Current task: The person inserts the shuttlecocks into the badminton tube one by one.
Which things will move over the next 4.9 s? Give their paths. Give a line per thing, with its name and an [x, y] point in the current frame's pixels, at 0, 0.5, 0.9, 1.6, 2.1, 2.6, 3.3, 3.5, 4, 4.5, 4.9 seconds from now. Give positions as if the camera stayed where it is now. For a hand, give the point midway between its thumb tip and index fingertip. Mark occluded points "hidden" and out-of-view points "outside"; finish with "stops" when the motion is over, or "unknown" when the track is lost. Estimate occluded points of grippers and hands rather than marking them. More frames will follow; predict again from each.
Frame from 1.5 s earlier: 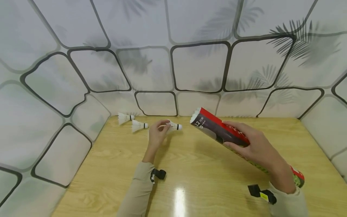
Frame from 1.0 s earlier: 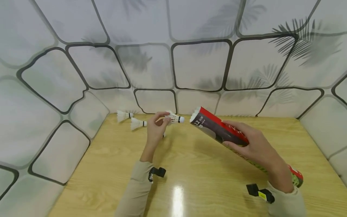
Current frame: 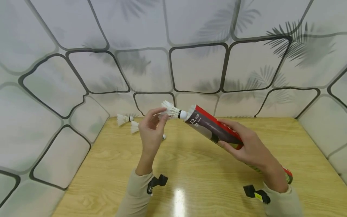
red and black shuttlecock tube: [237, 143] [234, 143] [234, 144] [236, 146] [238, 147] [239, 147] [243, 146] [245, 146] stops
white feather shuttlecock: [174, 112] [178, 113] [182, 113] [186, 113] [187, 116] [188, 116] hidden hidden hidden hidden hidden
left hand: [166, 113] [173, 115] [179, 118] [186, 120] [187, 120] [185, 119] [167, 125] [159, 130] [154, 137] [156, 137] [157, 134]

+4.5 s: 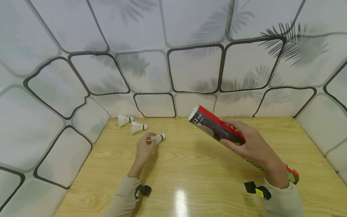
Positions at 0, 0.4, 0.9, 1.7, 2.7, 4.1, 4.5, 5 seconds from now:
red and black shuttlecock tube: [243, 144] [243, 144] [244, 143] [240, 143] [233, 144] [235, 146] stops
white feather shuttlecock: [157, 139] [159, 135] [162, 121] [157, 103] [170, 111] [171, 114] [172, 115] hidden
left hand: [156, 137] [156, 134] [159, 121] [163, 112] [179, 119] [185, 120] [186, 119] [175, 116]
right hand: [221, 131] [221, 131] [223, 130] [220, 131] [212, 136] [211, 136] [212, 137] [215, 135]

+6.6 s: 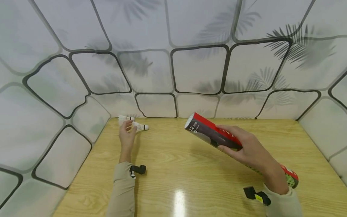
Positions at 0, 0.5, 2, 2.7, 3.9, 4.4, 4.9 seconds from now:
red and black shuttlecock tube: [241, 149] hidden [243, 144] [240, 145] [234, 146] [235, 147] [237, 147]
white feather shuttlecock: [140, 127] [141, 128] [151, 113] [162, 113] [178, 118] [181, 116] [183, 116]
left hand: [135, 124] [137, 127] [148, 112] [158, 113] [181, 121] [185, 122] [186, 122]

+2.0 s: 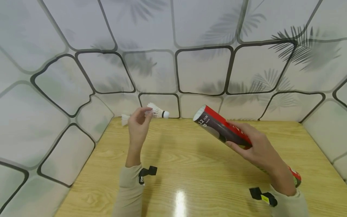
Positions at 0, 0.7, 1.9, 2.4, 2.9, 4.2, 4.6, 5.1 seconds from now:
red and black shuttlecock tube: [247, 145] [243, 146] [237, 147] [239, 148] [241, 148] [243, 148] [246, 148] [246, 148]
white feather shuttlecock: [158, 112] [170, 112] [185, 117] [188, 116] [190, 116] hidden hidden hidden
left hand: [152, 111] [162, 113] [185, 121] [189, 123] [190, 122] [176, 119] [154, 113] [135, 113]
right hand: [227, 133] [225, 134] [217, 138] [218, 138] [218, 139] [221, 136] [225, 135] [225, 136]

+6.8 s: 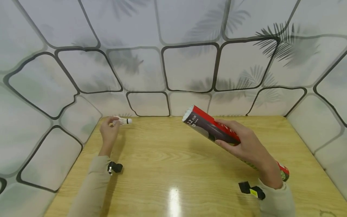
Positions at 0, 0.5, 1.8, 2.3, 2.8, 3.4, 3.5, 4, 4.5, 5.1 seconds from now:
red and black shuttlecock tube: [235, 143] [237, 144] [230, 144] [227, 145] [226, 146] [226, 146] [225, 146] [227, 145] [226, 147] [230, 150]
white feather shuttlecock: [123, 121] [128, 116] [154, 113] [164, 116] [170, 119] [170, 117] [169, 116] [171, 118] [167, 123] hidden
left hand: [118, 121] [123, 116] [151, 115] [162, 118] [171, 122] [174, 123] [173, 123] [176, 123] [177, 124] [174, 121]
right hand: [216, 132] [217, 131] [209, 134] [206, 136] [204, 137] [203, 137] [203, 137] [204, 137] [203, 139] [204, 137]

